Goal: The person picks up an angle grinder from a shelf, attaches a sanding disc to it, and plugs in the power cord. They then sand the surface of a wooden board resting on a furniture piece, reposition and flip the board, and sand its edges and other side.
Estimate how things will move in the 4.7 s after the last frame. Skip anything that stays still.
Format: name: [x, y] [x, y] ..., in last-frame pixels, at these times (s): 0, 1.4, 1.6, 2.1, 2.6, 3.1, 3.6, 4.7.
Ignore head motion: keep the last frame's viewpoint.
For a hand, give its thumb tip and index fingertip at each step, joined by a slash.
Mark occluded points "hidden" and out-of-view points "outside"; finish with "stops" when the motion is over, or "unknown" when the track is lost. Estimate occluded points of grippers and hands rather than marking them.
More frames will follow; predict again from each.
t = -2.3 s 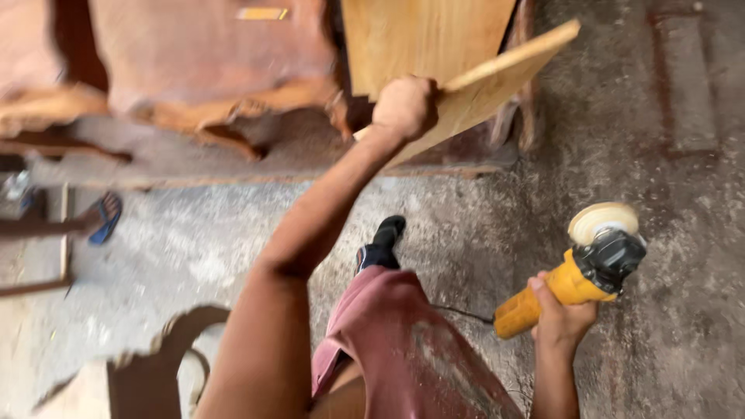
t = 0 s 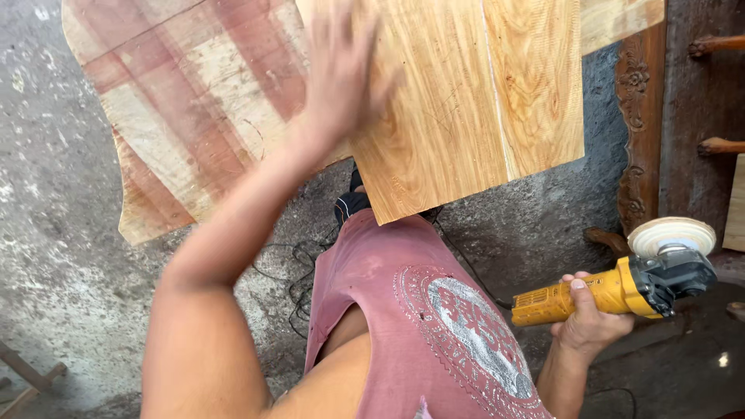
yellow angle grinder: [619, 289] [601, 295] [593, 290] [594, 272] [601, 268] [620, 274] [600, 306] [586, 278]
light rectangular wooden board: hidden [393, 75] [396, 84] [397, 90] [401, 94] [431, 15] [462, 38] [471, 44]
right hand: [581, 282]/[616, 269] [562, 287]/[595, 277] [558, 286]/[589, 276] [555, 268]/[592, 256] [561, 266]/[595, 255] [571, 269]/[610, 261] [558, 296]/[594, 290] [542, 274]/[579, 265]

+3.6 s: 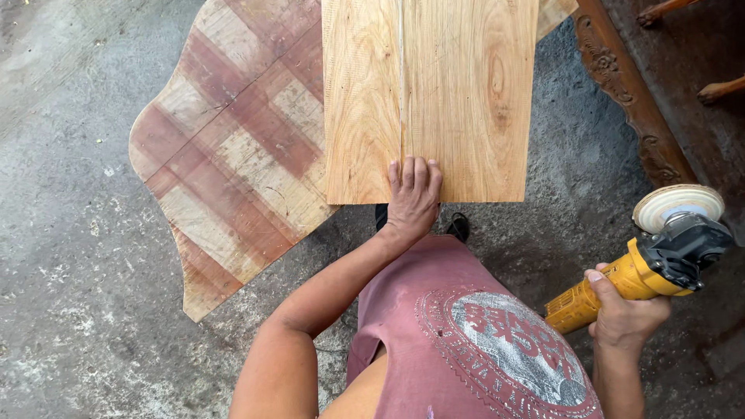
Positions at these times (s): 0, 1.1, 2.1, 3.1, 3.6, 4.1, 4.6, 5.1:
yellow angle grinder: [640, 270] [611, 244] [625, 252] [614, 270] [618, 267] [623, 263] [619, 261] [613, 258]
light rectangular wooden board: [430, 87] [434, 86] [431, 79] [418, 73] stops
left hand: [430, 191]/[432, 161] [434, 192]/[442, 158] [437, 186]/[445, 153] [428, 189]/[442, 151] [428, 190]/[442, 149] [431, 196]/[444, 152] stops
right hand: [594, 273]/[628, 256] [567, 254]/[599, 235] [580, 260]/[609, 244] [572, 272]/[589, 263] [576, 268]/[592, 261] [580, 266]/[596, 259] [575, 266]/[597, 256] [569, 262]/[588, 252]

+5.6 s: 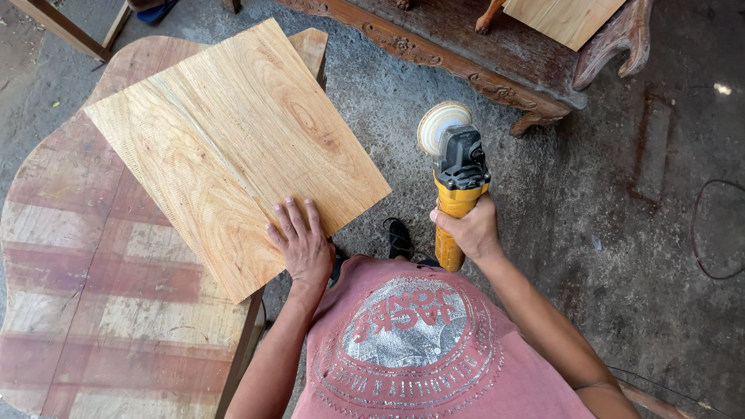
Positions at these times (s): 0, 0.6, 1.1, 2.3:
yellow angle grinder: [458, 190] [446, 159] [479, 124] [358, 106]
light rectangular wooden board: [239, 155] [238, 153] [240, 144] [173, 180]
left hand: [322, 236]/[306, 198] [310, 230]/[306, 194] [286, 217]/[272, 184] [254, 233]/[212, 230]
right hand: [434, 216]/[442, 201] [421, 190]/[428, 171] [454, 142]/[463, 116] [354, 134]/[349, 111]

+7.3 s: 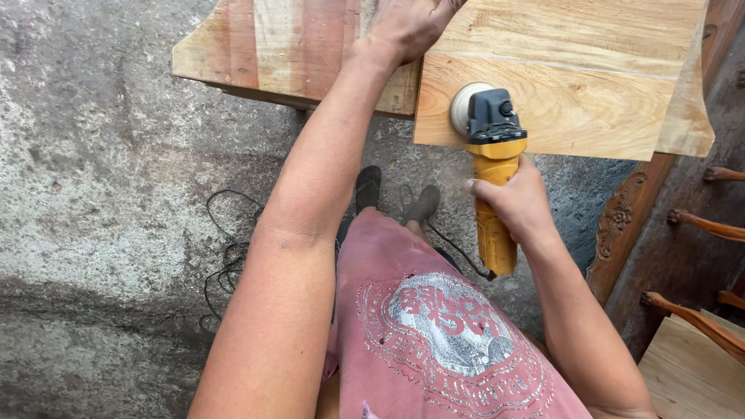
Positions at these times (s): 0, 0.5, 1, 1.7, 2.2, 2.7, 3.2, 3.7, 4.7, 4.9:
yellow angle grinder: [494, 161] [524, 165] [634, 184] [475, 193] [618, 213] [494, 182] [639, 202] [530, 134] [492, 105] [451, 98]
light rectangular wooden board: hidden [556, 51] [549, 57] [547, 56] [544, 64] [545, 51] [541, 50] [557, 34] [565, 24] [564, 24]
right hand: [467, 182]/[486, 156] [498, 184]/[515, 160] [608, 192]/[619, 182] [460, 218]/[482, 190] [592, 221]/[602, 210] [482, 205]/[499, 175] [612, 209]/[621, 198] [504, 155]/[517, 133] [468, 130]/[483, 105] [442, 124]/[458, 100]

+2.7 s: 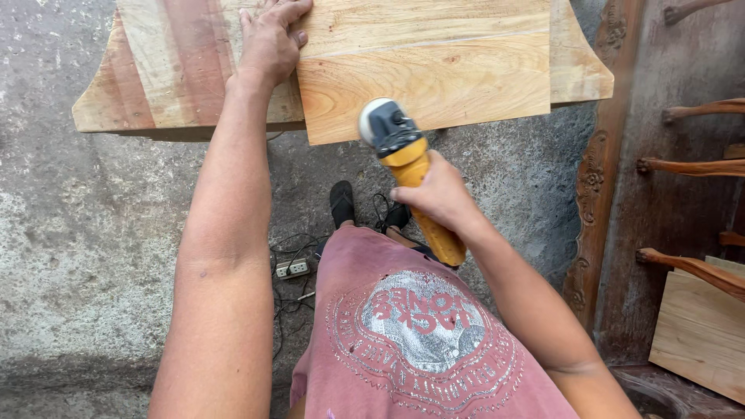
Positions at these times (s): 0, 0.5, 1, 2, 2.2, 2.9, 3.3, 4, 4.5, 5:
yellow angle grinder: [407, 169] [559, 157] [424, 115] [377, 96] [338, 99] [527, 91] [504, 82] [434, 72] [563, 64] [411, 70]
light rectangular wooden board: [424, 35] [422, 35] [427, 17] [430, 6] [430, 6] [427, 15] [421, 10] [426, 5] [426, 11] [426, 3]
left hand: [310, 30]/outside [306, 31]/[313, 4] [339, 142]/[340, 148] [338, 133]/[338, 130] [338, 135]/[338, 133] [332, 137]/[330, 135] [332, 126]/[332, 128] [335, 129]/[334, 134] [333, 133]/[331, 135] [338, 123]/[335, 129]
right hand: [399, 193]/[413, 161] [534, 170]/[544, 158] [403, 140]/[415, 117] [359, 124]/[374, 99] [333, 125]/[348, 99] [502, 110]/[512, 104] [479, 99]/[488, 94] [414, 95]/[425, 75] [536, 80]/[546, 75] [393, 94]/[405, 76]

